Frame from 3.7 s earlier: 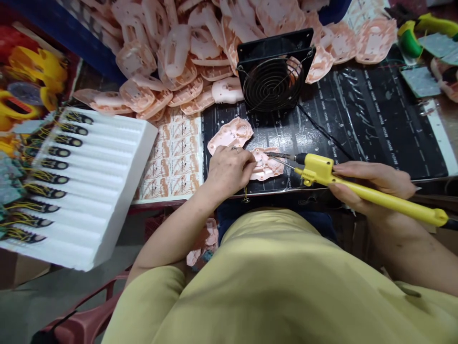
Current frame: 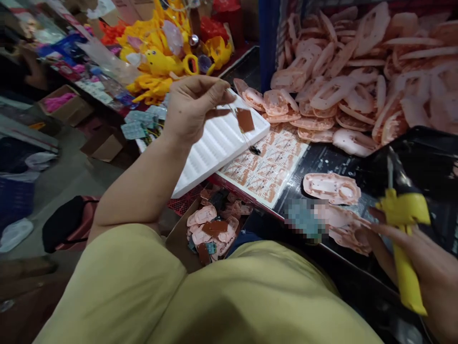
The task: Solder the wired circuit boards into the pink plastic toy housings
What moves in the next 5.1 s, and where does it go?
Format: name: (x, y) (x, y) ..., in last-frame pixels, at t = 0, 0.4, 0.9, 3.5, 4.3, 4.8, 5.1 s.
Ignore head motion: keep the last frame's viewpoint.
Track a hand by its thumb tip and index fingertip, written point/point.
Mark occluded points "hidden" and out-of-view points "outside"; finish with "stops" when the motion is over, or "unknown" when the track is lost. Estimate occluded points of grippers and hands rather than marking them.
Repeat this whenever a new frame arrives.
yellow soldering gun: (402, 227) (349, 166) (365, 187) hidden outside (429, 281) (438, 287)
pink plastic toy housing: (331, 188) (326, 185) (339, 194) (334, 198) (339, 195) stops
wired green and brown circuit board: (245, 119) (313, 165) (314, 178) hidden hidden hidden hidden
left hand: (225, 86)/(228, 90) (333, 152)/(319, 155) (316, 154)/(314, 158) (330, 186)/(332, 191) (329, 189)/(326, 190) stops
right hand: (369, 233)/(372, 216) (336, 187)/(331, 177) (350, 199)/(341, 191) unknown

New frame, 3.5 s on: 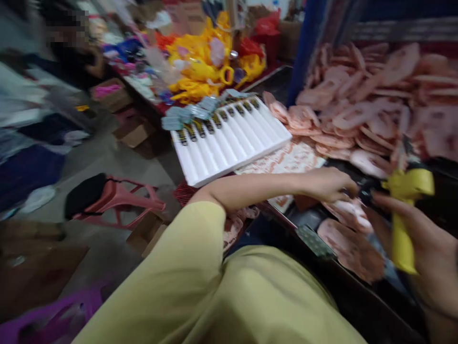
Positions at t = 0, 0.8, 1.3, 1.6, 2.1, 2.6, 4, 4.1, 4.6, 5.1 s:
yellow soldering gun: hidden outside (446, 308) (456, 315) outside outside outside outside outside outside
pink plastic toy housing: (351, 212) (356, 212) (359, 212) (359, 212) (359, 212) (359, 211) (366, 212) (366, 212) (366, 212) (364, 223)
wired green and brown circuit board: (315, 242) (315, 242) (315, 242) (315, 242) (315, 242) (315, 242) (315, 242) (315, 242) (309, 229) (302, 216)
wired green and brown circuit board: hidden hidden hidden hidden hidden hidden (326, 191) (321, 193) (344, 226) (329, 213)
left hand: (348, 200)/(349, 205) (346, 204)/(342, 205) (345, 206)/(341, 206) (344, 204)/(341, 206) (341, 202)/(339, 204) (346, 203)/(342, 202) (333, 200)/(344, 180) (322, 204)/(334, 181) (326, 253)/(357, 234) (310, 228)/(318, 218)

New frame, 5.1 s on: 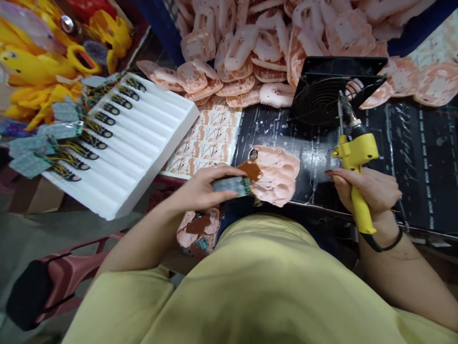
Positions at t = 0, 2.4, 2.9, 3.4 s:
yellow soldering gun: (356, 166) (355, 171) (356, 176) (360, 167)
pink plastic toy housing: hidden hidden (180, 72) (253, 98)

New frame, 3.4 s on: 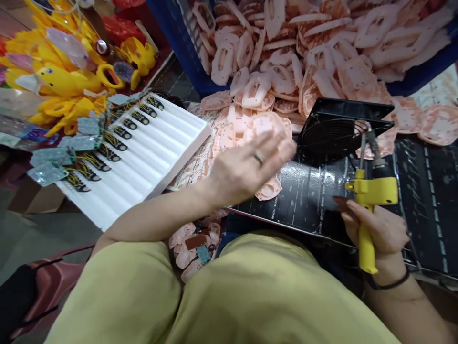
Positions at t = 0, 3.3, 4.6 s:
yellow soldering gun: (371, 203) (319, 205) (372, 279)
pink plastic toy housing: (268, 186) (283, 202) (284, 200)
pink plastic toy housing: (270, 132) (282, 171) (282, 171)
left hand: (268, 164)/(294, 148) (64, 109)/(82, 116) (275, 200)/(273, 202)
right hand: (344, 207)/(339, 203) (300, 219)/(293, 212) (359, 276)/(363, 258)

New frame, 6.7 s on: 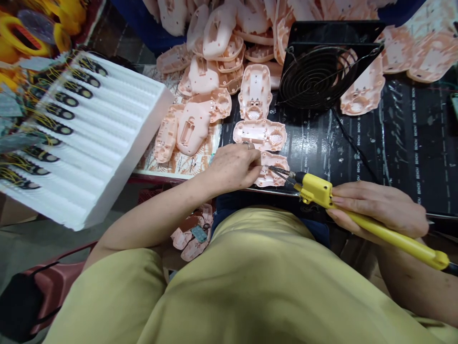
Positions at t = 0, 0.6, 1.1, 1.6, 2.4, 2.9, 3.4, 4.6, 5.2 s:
yellow soldering gun: (345, 206) (361, 197) (321, 157) (292, 138) (287, 137) (347, 151) (372, 174) (364, 168) (356, 166)
pink plastic toy housing: (260, 134) (260, 134) (260, 134) (263, 140) (260, 137) (270, 136) (271, 141) stops
left hand: (255, 165)/(252, 168) (255, 165)/(253, 168) (259, 168)/(259, 169) (56, 79)/(72, 111) outside/(50, 31) (257, 137)/(257, 139) (258, 138)/(257, 142) (263, 141)/(260, 144) (260, 134)/(263, 135)
right hand: (327, 207)/(331, 210) (342, 200)/(358, 190) (302, 173)/(297, 158) (291, 157)/(273, 147) (282, 153)/(273, 149) (313, 176)/(310, 163) (346, 179)/(373, 151) (340, 175)/(353, 164) (335, 168)/(353, 144)

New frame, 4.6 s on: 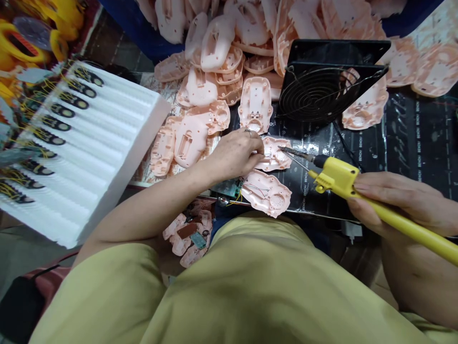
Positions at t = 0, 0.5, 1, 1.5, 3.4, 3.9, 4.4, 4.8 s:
yellow soldering gun: (365, 195) (357, 191) (348, 187) (357, 187) hidden hidden hidden (358, 156)
pink plastic toy housing: (266, 192) (266, 192) (266, 192) (266, 192) (180, 242) hidden hidden hidden
pink plastic toy housing: (270, 154) (271, 154) (271, 154) (271, 154) (190, 215) hidden hidden hidden
pink plastic toy housing: (191, 140) (191, 140) (191, 140) (191, 140) (191, 140) (194, 136) (283, 185) (291, 182)
pink plastic toy housing: (163, 150) (163, 150) (163, 150) (163, 150) (163, 150) (166, 151) (234, 171) (232, 156)
left hand: (262, 155)/(259, 157) (259, 149)/(262, 149) (261, 150)/(260, 156) (261, 151)/(260, 157) (154, 244)/(175, 231) (203, 152)/(188, 125) (260, 188)/(274, 174) (267, 191)/(270, 156)
right hand: (340, 197)/(353, 193) (335, 189)/(353, 171) (327, 190)/(340, 191) (336, 189)/(345, 185) unknown

